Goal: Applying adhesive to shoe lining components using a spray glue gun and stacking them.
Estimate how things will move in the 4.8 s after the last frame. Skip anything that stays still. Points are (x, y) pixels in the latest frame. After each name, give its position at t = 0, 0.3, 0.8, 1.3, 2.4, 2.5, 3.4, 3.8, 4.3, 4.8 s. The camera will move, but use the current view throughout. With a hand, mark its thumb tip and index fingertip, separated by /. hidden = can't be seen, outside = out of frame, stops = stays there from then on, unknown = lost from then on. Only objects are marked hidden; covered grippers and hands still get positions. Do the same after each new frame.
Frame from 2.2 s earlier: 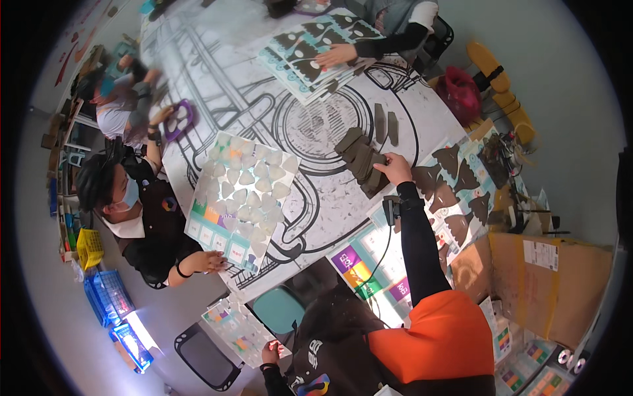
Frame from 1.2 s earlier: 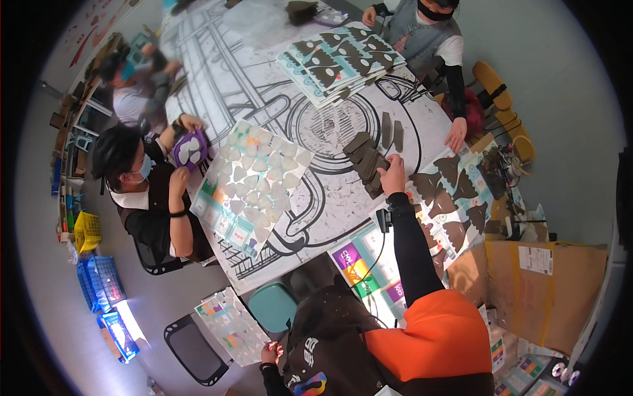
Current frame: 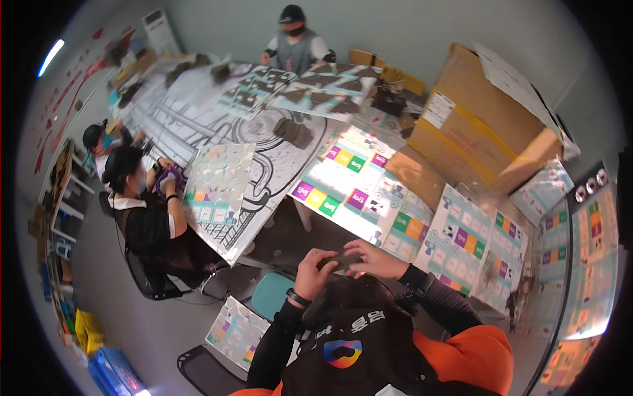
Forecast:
stack of dark brown lining pieces: (341, 261) (388, 265) (403, 264) (390, 237) (389, 235) (390, 234) (417, 241) (441, 254) (428, 260) (420, 290)
left hand: (333, 263)/(333, 256) (376, 271)/(377, 257) (399, 267)/(398, 262) (385, 241)/(387, 232) (387, 239)/(382, 225) (387, 239)/(382, 226) (412, 246)/(411, 237) (435, 263)/(434, 255) (426, 261)/(421, 254) (417, 296)/(416, 290)
right hand: (353, 268)/(346, 255) (389, 271)/(387, 263) (407, 266)/(406, 260) (400, 240)/(395, 231) (397, 239)/(394, 228) (398, 238)/(395, 227) (422, 243)/(419, 234) (447, 256)/(444, 255) (434, 264)/(434, 257) (431, 298)/(425, 294)

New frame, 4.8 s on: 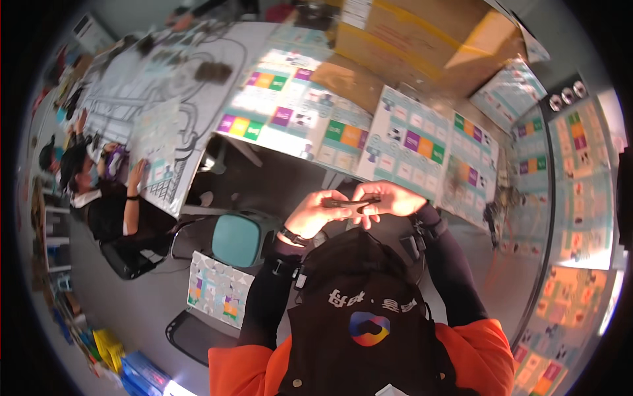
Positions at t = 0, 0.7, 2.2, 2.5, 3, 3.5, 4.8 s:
stack of dark brown lining pieces: (350, 203) (396, 205) (422, 176) (420, 178) (414, 185) (414, 191) (422, 195)
left hand: (347, 210)/(349, 204) (394, 212)/(392, 205) (422, 180)/(419, 176) (419, 182)/(414, 178) (410, 190)/(404, 185) (408, 197)/(403, 192) (422, 199)/(418, 194)
right hand: (364, 212)/(357, 208) (410, 215)/(402, 210) (439, 180)/(442, 176) (436, 180)/(439, 174) (433, 186)/(434, 181) (426, 193)/(427, 191) (434, 202)/(432, 191)

